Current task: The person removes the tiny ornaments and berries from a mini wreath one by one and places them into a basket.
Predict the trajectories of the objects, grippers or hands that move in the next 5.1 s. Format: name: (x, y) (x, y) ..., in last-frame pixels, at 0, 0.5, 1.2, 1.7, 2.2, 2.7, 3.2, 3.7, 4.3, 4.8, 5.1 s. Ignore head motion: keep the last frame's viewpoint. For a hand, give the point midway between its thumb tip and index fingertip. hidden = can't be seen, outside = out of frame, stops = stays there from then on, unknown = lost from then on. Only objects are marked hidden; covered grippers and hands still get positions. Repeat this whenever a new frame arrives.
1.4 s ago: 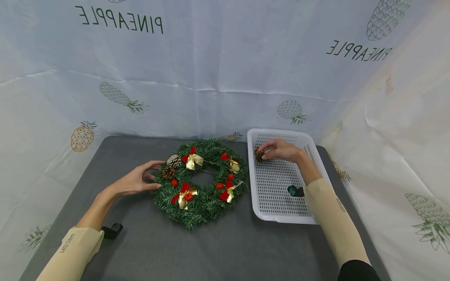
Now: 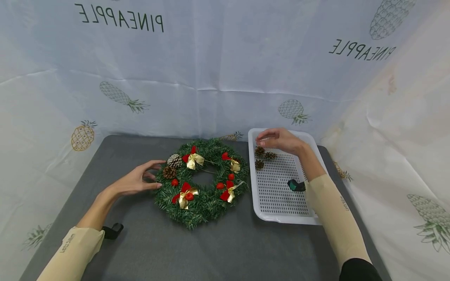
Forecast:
right hand: (260, 142) (251, 138) (229, 133) (217, 132) (201, 133) (188, 138) (178, 146) (174, 152) (170, 158) (171, 162) (171, 162)

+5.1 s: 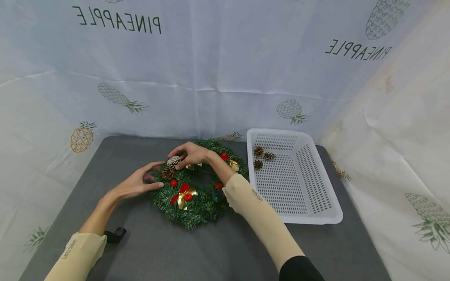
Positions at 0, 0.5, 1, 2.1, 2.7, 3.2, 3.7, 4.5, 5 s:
white-tipped pine cone: (174, 162) (175, 157) (179, 148) (202, 140) (216, 136) (234, 133) (248, 136) (270, 141) (278, 144)
right hand: (170, 163) (172, 156) (176, 149) (199, 139) (215, 135) (232, 133) (248, 135) (270, 139) (279, 143)

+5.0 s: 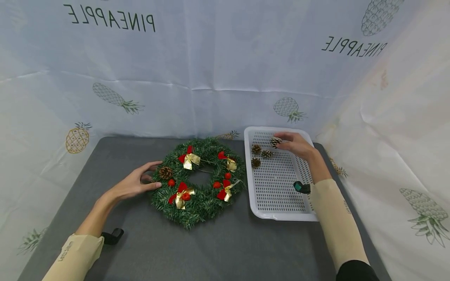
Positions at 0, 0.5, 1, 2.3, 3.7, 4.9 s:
white-tipped pine cone: (276, 142) (279, 147) (276, 154) stops
right hand: (276, 141) (280, 146) (282, 150) (277, 139) (256, 130) (229, 130)

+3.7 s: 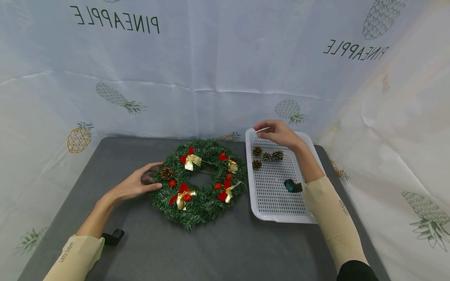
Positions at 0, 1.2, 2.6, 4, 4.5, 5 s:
right hand: (257, 132) (231, 131) (189, 147) (163, 172) (166, 177) (168, 172)

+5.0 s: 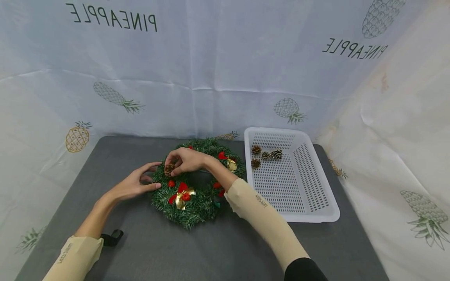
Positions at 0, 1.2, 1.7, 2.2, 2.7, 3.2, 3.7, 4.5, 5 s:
large brown pine cone: (169, 169) (189, 144) (205, 137) (223, 134) (239, 132) (255, 136) (265, 145) (268, 156) (268, 157)
right hand: (166, 172) (186, 144) (203, 138) (221, 133) (238, 132) (256, 135) (266, 145) (270, 157) (270, 157)

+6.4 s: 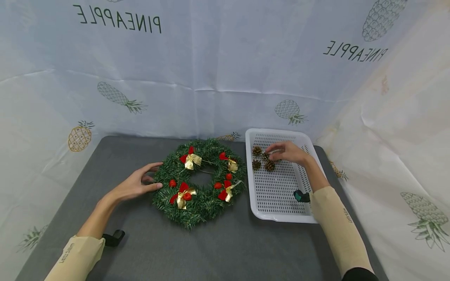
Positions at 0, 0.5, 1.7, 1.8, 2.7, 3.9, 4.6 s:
right hand: (269, 156) (269, 152) (245, 137) (242, 137) (224, 142) (222, 155) (221, 155)

